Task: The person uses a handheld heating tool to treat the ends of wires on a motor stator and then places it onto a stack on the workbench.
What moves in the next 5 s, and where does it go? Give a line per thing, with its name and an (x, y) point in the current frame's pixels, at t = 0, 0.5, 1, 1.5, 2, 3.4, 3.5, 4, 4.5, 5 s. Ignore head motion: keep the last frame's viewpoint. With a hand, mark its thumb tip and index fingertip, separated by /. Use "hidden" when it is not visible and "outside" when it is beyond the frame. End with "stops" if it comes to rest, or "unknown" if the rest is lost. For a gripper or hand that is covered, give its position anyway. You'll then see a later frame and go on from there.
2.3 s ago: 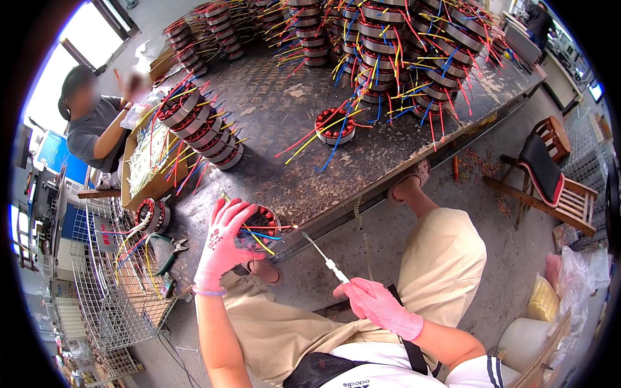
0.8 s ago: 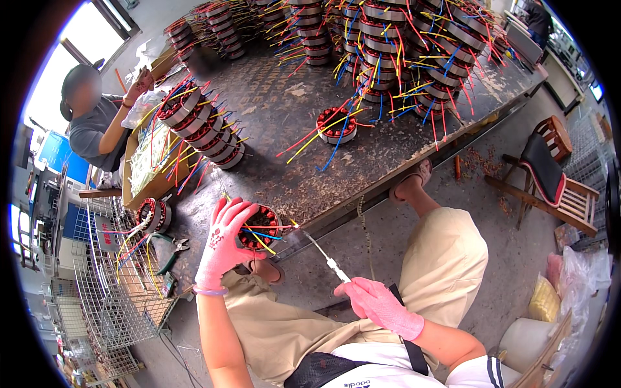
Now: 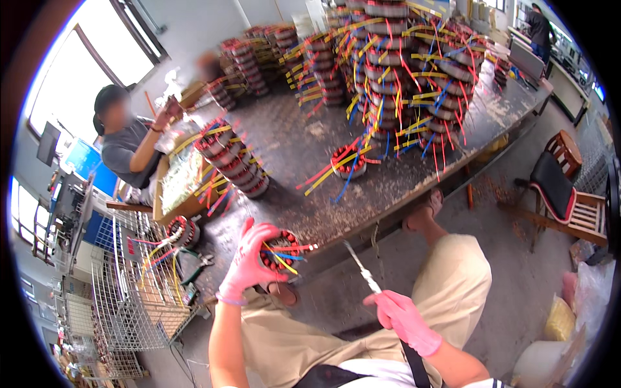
handheld gas torch with hose: (369, 277) (404, 269) (402, 264) (423, 259) (475, 240) (532, 223) (531, 221) (540, 217) (538, 216) (544, 218)
motor stator with colored wires: (278, 252) (205, 200) (208, 125) (200, 132) (214, 128) (212, 130) (210, 132) (213, 126) (216, 117) (223, 102)
stack of motor stators: (236, 163) (236, 163) (236, 163) (236, 163) (236, 163) (235, 157) (234, 158) (237, 154) (241, 150) (246, 140)
left hand: (286, 276)/(278, 235) (225, 232)/(201, 175) (215, 138)/(201, 111) (212, 143)/(193, 118) (219, 156)/(199, 115) (272, 174)/(234, 187) (271, 173)/(234, 188) (269, 175)/(242, 171) (264, 177)/(252, 159) (220, 143)/(200, 143)
right hand: (380, 297)/(367, 304) (415, 288)/(398, 295) (415, 283)/(395, 290) (436, 288)/(414, 290) (486, 265)/(466, 270) (538, 242)/(518, 239) (539, 241)/(518, 238) (546, 238)/(528, 232) (542, 234)/(524, 230) (548, 238)/(529, 235)

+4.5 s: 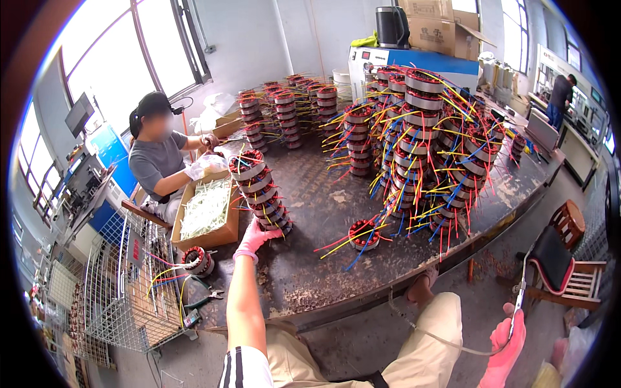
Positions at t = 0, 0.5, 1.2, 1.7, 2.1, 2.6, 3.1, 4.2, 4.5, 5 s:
motor stator with colored wires: (246, 165) (259, 158) (250, 172) (251, 168) (247, 169) (246, 170) (245, 171) (245, 167) (249, 163) (247, 162)
left hand: (280, 231)/(271, 211) (250, 196)/(231, 190) (238, 183)/(239, 170) (234, 168)/(236, 158) (225, 212)/(221, 204) (293, 226)/(255, 232) (290, 217)/(258, 225) (283, 225)/(259, 215) (281, 226)/(262, 207) (288, 222)/(251, 224)

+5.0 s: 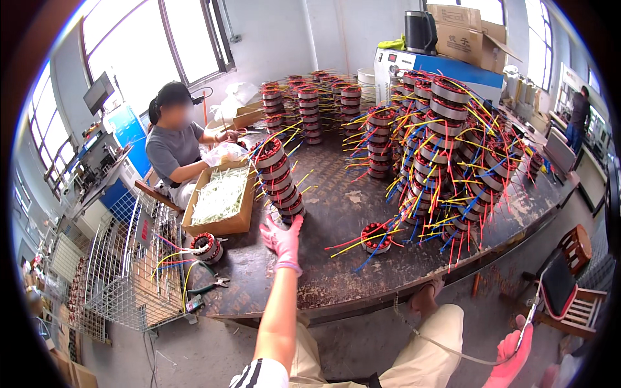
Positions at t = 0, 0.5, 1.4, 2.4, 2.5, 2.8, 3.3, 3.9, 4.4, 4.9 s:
handheld gas torch with hose: (531, 313) (545, 304) (577, 233) hidden hidden hidden hidden (539, 305) (468, 329) (437, 328)
motor stator with colored wires: (267, 153) (269, 154) (253, 156) (276, 123) (275, 121) (275, 119) (271, 100) stops
stack of motor stators: (279, 188) (280, 187) (266, 179) (277, 142) (276, 140) (276, 138) (273, 127) stops
motor stator with colored wires: (376, 238) (376, 238) (376, 238) (376, 238) (376, 238) (376, 238) (376, 238) (364, 243) (303, 266) (309, 274)
left hand: (302, 218)/(265, 216) (295, 200)/(285, 220) (282, 196)/(270, 214) (278, 159)/(274, 165) (277, 158)/(274, 164) (277, 156)/(271, 163) (301, 180)/(300, 181) (372, 259)/(356, 223) (315, 283)/(301, 242) (311, 287)/(316, 250)
right hand: (532, 326)/(520, 316) (543, 319)/(531, 311) (582, 241)/(573, 247) (589, 233)/(580, 242) (589, 233)/(580, 242) (593, 245)/(584, 254) (573, 265)/(567, 255) (537, 321)/(525, 311) (470, 343)/(451, 339) (440, 340)/(421, 340)

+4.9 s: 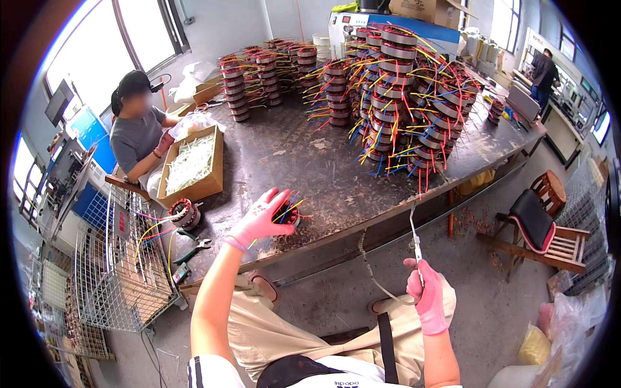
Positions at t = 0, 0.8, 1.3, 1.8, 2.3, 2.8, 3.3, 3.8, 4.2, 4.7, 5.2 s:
handheld gas torch with hose: (417, 249) (403, 241) (397, 225) (384, 230) (376, 232) (369, 224) (369, 223) (369, 220) (383, 231) (385, 238) (382, 241)
motor stator with colored wires: (283, 215) (278, 212) (278, 212) (281, 216) (279, 218) (278, 226) (282, 216) (281, 218) (276, 226) stops
left hand: (288, 231)/(287, 194) (339, 323)/(330, 332) (352, 326)/(344, 330) (295, 218)/(281, 194) (287, 187)/(289, 202) (285, 192)/(287, 203) (293, 191)/(283, 200) (300, 207)/(281, 202) (294, 214)/(295, 207) (280, 240)/(293, 251) (282, 248)/(271, 259)
right hand: (424, 260)/(405, 265) (411, 254)/(394, 258) (409, 238)/(392, 247) (396, 240)/(378, 251) (386, 245)/(371, 257) (379, 231)/(366, 244) (379, 236)/(364, 247) (382, 229)/(367, 242) (396, 241)/(380, 253) (398, 248)/(380, 260) (394, 252)/(378, 263)

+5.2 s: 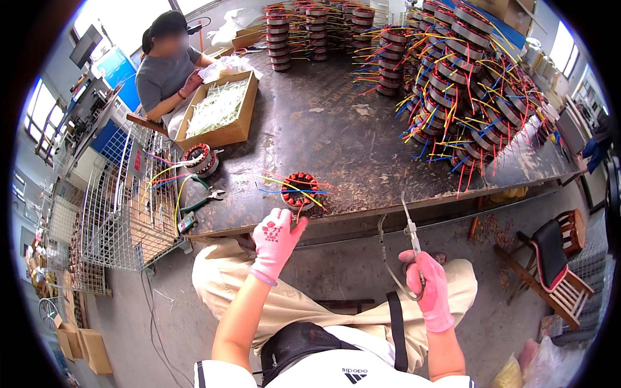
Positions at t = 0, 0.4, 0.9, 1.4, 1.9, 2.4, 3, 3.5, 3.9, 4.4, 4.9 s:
handheld gas torch with hose: (413, 238) (404, 240) (408, 243) (436, 244) (432, 252) (388, 261) (372, 254) (364, 258) (355, 263) stops
left hand: (303, 216)/(288, 224) (297, 210)/(307, 220) (297, 210)/(306, 220) (294, 212)/(298, 170) (316, 214)/(311, 172) (320, 212)/(309, 173) (318, 204)/(324, 178) (320, 204)/(321, 170) (304, 216)/(307, 171) stops
right hand: (423, 253)/(402, 259) (416, 255)/(394, 262) (418, 257)/(395, 265) (444, 259)/(424, 265) (441, 268)/(421, 273) (395, 276)/(384, 283) (381, 271)/(367, 276) (370, 273)/(358, 278) (361, 278)/(351, 285) (357, 278)/(346, 284) unknown

